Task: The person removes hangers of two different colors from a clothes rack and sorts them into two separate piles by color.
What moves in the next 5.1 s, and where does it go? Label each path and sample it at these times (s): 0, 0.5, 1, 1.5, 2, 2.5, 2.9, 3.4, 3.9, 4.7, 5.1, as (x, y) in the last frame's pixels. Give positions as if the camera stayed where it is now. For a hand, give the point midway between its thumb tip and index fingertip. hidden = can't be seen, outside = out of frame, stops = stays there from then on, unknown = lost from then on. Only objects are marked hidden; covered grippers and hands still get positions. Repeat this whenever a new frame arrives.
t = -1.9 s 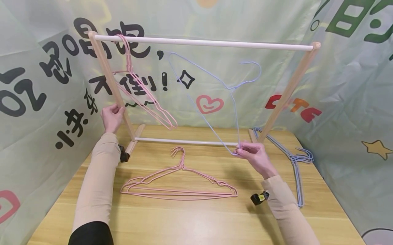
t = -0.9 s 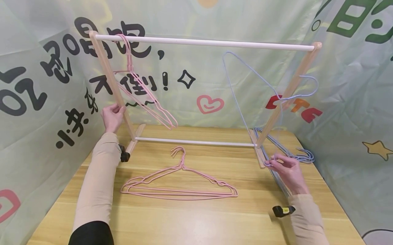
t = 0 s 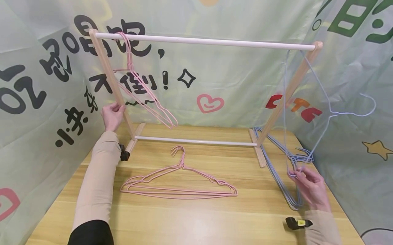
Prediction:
blue wire hanger: (308, 114) (321, 120) (327, 125) (305, 137) (295, 148) (290, 158) (287, 160) stops
right hand: (303, 174) (309, 180) (314, 183) (314, 187) (313, 191) (312, 195) (310, 196) (311, 197) (296, 176) (170, 106) (162, 108)

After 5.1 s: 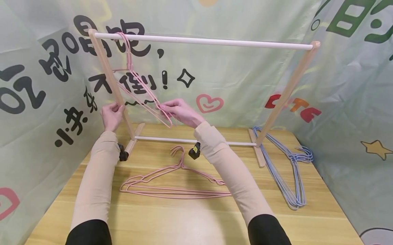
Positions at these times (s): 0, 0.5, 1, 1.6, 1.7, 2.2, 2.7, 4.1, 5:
pink wire hanger: (141, 92) (143, 91) (147, 87) (148, 84) (148, 84) (149, 82) (151, 83) (175, 123) (182, 162)
right hand: (161, 108) (164, 108) (171, 111) (172, 113) (172, 113) (172, 113) (175, 115) (206, 145) (220, 173)

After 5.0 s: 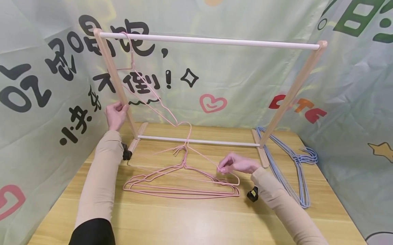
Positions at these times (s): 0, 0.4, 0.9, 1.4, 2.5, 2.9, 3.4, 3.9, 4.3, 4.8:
pink wire hanger: (185, 162) (183, 175) (183, 179) (182, 183) stops
right hand: (223, 173) (220, 180) (219, 183) (217, 171) (162, 109) (163, 110) (161, 113) (160, 112) (161, 113) (164, 116)

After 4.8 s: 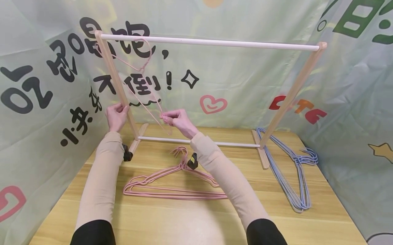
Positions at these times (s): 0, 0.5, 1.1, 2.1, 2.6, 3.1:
pink wire hanger: (142, 90) (152, 101) (167, 112) (184, 154) (183, 177) (183, 182)
right hand: (164, 117) (178, 127) (197, 137) (221, 165) (222, 180) (222, 183)

